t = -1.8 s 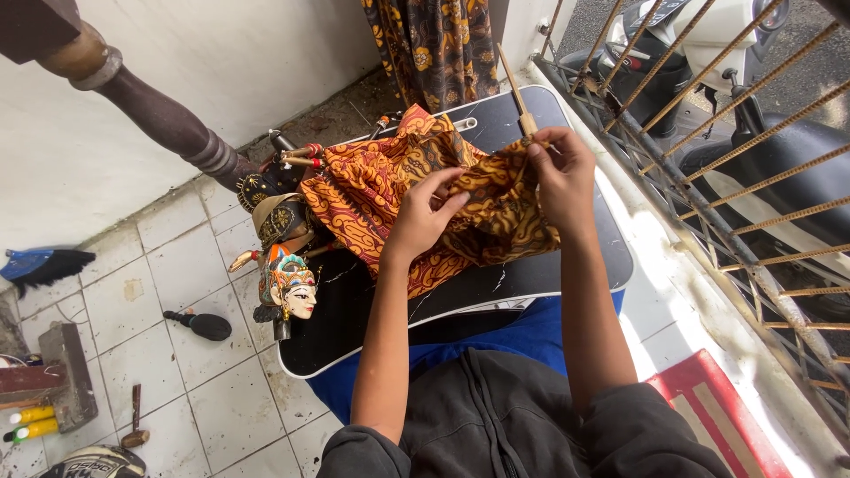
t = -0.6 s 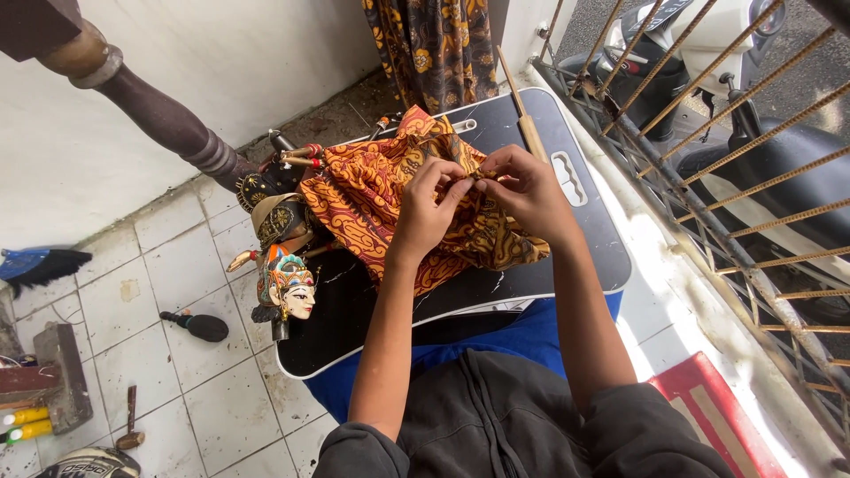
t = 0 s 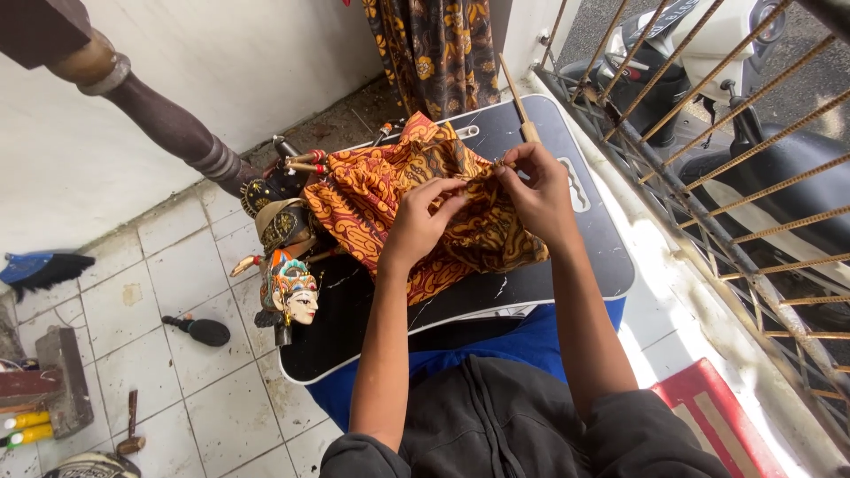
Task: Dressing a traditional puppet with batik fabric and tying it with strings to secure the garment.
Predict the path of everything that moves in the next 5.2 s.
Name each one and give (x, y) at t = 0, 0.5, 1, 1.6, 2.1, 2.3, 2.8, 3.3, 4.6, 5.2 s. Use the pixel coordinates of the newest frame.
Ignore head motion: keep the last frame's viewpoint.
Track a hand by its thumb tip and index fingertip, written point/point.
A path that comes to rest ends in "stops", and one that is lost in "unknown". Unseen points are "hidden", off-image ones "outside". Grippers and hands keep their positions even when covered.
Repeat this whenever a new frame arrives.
left hand: (467, 197)/(469, 187) (473, 198)/(458, 192) (465, 193)/(448, 209) (448, 186)/(448, 189) (438, 181)/(438, 191) (439, 186)/(441, 196) (443, 178)/(450, 175) (454, 178)/(454, 183) (456, 185)/(443, 199) (453, 195)/(441, 208)
right hand: (498, 167)/(505, 164) (498, 164)/(506, 149) (476, 184)/(509, 175) (495, 158)/(495, 165) (484, 171)/(486, 176) (484, 173)/(483, 179) (489, 176)/(492, 165) (494, 169)/(501, 158) (466, 179)/(465, 167) (462, 185)/(468, 165)

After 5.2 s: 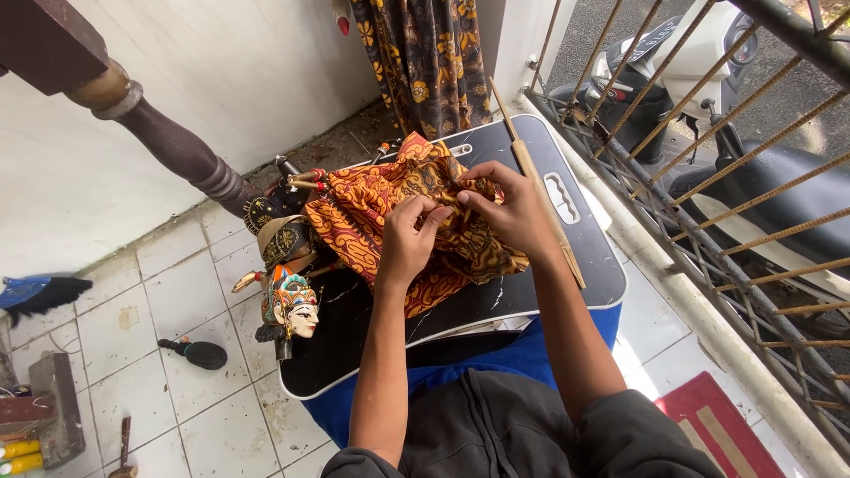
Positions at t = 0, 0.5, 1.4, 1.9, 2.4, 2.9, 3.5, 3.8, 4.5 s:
left hand: (449, 207)/(437, 221) (457, 217)/(452, 201) (461, 200)/(458, 192) (448, 202)/(433, 196) (436, 205)/(427, 188) (463, 203)/(464, 201) (449, 203)/(448, 204) (437, 202)/(439, 203) (461, 205)/(463, 207)
right hand: (457, 197)/(461, 178) (480, 175)/(477, 168) (476, 193)/(481, 195) (482, 195)/(486, 199) (486, 196)/(488, 200) (484, 202)/(490, 204) (477, 202)/(481, 203) (484, 196)/(484, 194) (466, 211)/(470, 204)

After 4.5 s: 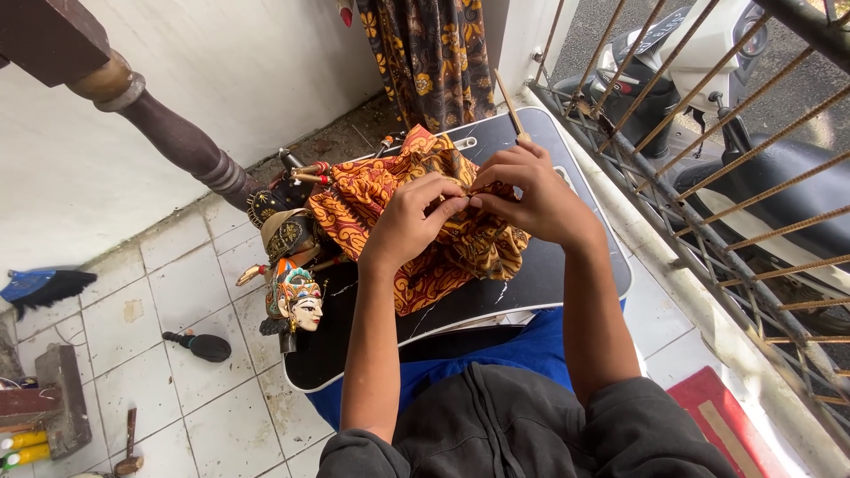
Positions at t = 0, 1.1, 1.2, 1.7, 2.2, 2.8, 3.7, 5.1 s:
left hand: (466, 197)/(468, 199) (455, 183)/(451, 185) (456, 184)/(451, 184) (450, 184)/(446, 188) (476, 184)/(469, 171) (473, 179)/(464, 181) (479, 177)/(471, 180) (456, 166)/(449, 173)
right hand: (471, 203)/(475, 196) (486, 178)/(489, 178) (490, 177)/(492, 175) (495, 172)/(495, 170) (484, 168)/(486, 173) (500, 169)/(504, 173) (484, 175)/(487, 173) (494, 183)/(495, 176)

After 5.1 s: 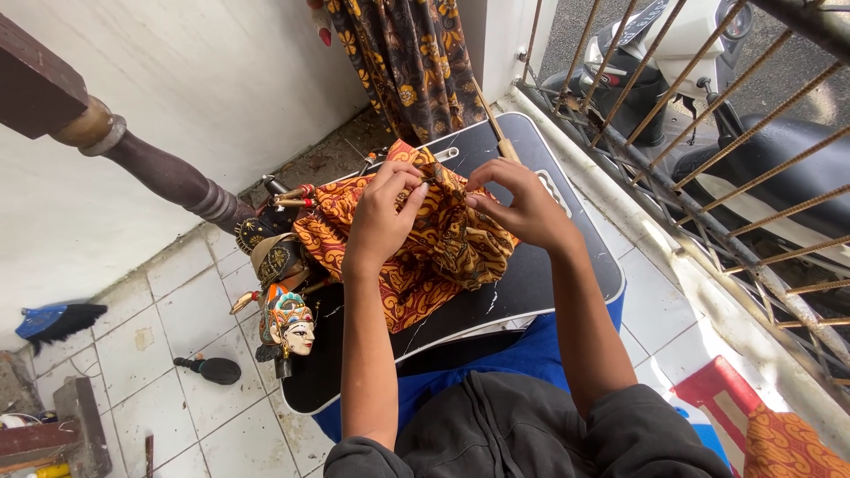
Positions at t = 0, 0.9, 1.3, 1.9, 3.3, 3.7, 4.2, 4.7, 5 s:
brown and gold batik garment: (454, 231) (461, 236) (463, 236) (456, 234) (436, 243) (440, 245) (443, 257) (422, 258) (410, 244)
left hand: (426, 185)/(420, 192) (447, 194)/(441, 194) (444, 193)/(448, 181) (443, 196)/(425, 160) (421, 198)/(423, 187) (432, 178)/(415, 189) (426, 194)/(419, 196) (390, 202)/(393, 199) (389, 180)/(384, 177)
right hand: (464, 199)/(465, 192) (456, 201)/(457, 191) (461, 194)/(454, 185) (464, 183)/(460, 176) (438, 198)/(433, 191) (457, 207)/(453, 185) (440, 264)/(436, 227) (428, 213)/(427, 206) (412, 200)/(410, 177)

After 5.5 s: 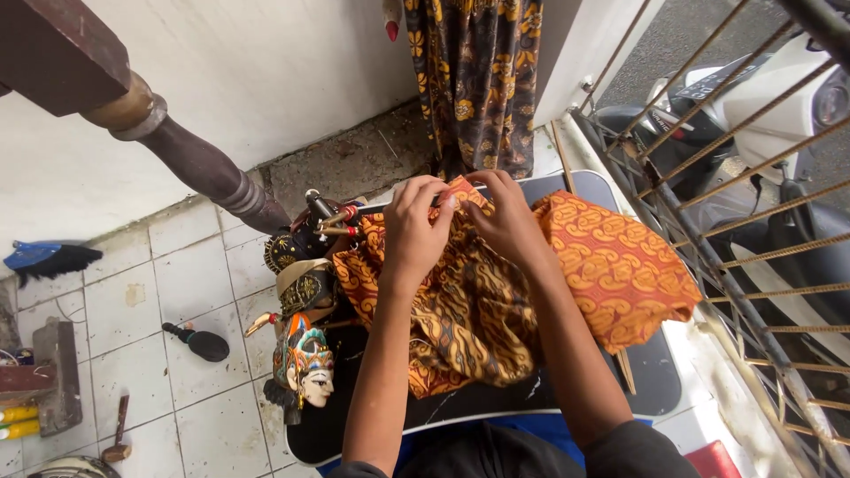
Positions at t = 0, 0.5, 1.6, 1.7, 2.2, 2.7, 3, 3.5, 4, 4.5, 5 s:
brown and gold batik garment: (467, 303) (472, 290) (437, 328) stops
orange batik drawstring garment: (614, 268) (593, 244) (499, 204) (458, 197) (403, 221) (407, 228) (428, 225) (426, 240) (437, 213) (417, 197) (420, 210)
left hand: (451, 195)/(449, 190) (462, 181)/(457, 175) (449, 194)/(452, 166) (433, 209)/(437, 180) (365, 200)/(345, 169) (367, 210)/(365, 176) (398, 206)/(395, 173) (379, 220)/(372, 182) (394, 211)/(399, 192) (350, 171)/(356, 164) (388, 206)/(374, 168)
right hand: (463, 207)/(465, 179) (486, 211)/(488, 173) (513, 217)/(469, 170) (493, 233)/(450, 198) (415, 241)/(389, 190) (408, 238)/(393, 195) (428, 227)/(419, 180) (441, 199)/(421, 181) (490, 169)/(482, 171) (465, 198)/(487, 147) (458, 190)/(452, 171)

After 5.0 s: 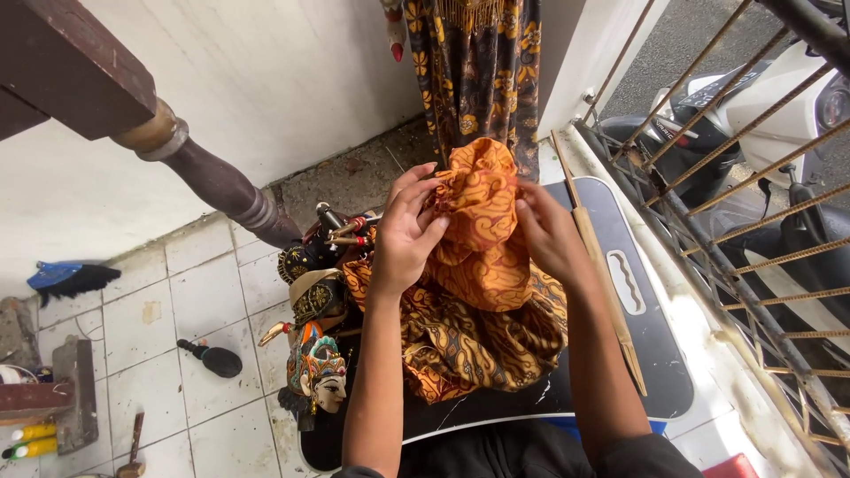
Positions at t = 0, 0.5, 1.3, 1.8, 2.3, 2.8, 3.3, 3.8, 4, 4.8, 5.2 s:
orange batik drawstring garment: (481, 226) (491, 227) (490, 233) (503, 239) (501, 233) (489, 231) (482, 210) (486, 207) (494, 212) (507, 228) (508, 240)
left hand: (447, 220)/(438, 181) (454, 234)/(474, 194) (462, 244)/(463, 207) (481, 283)/(480, 246) (444, 244)/(445, 252) (442, 251)/(431, 242) (437, 211)/(433, 209) (437, 202)/(440, 189) (437, 207)/(443, 197) (466, 211)/(457, 215) (461, 208)/(462, 216)
right hand: (514, 208)/(507, 188) (533, 210)/(527, 200) (493, 250)/(491, 226) (529, 235)/(522, 231) (512, 257)/(514, 261) (490, 253)/(482, 244) (469, 259)/(476, 219) (529, 211)/(535, 209) (554, 209)/(551, 202) (547, 187)/(531, 188) (504, 240)/(536, 194)

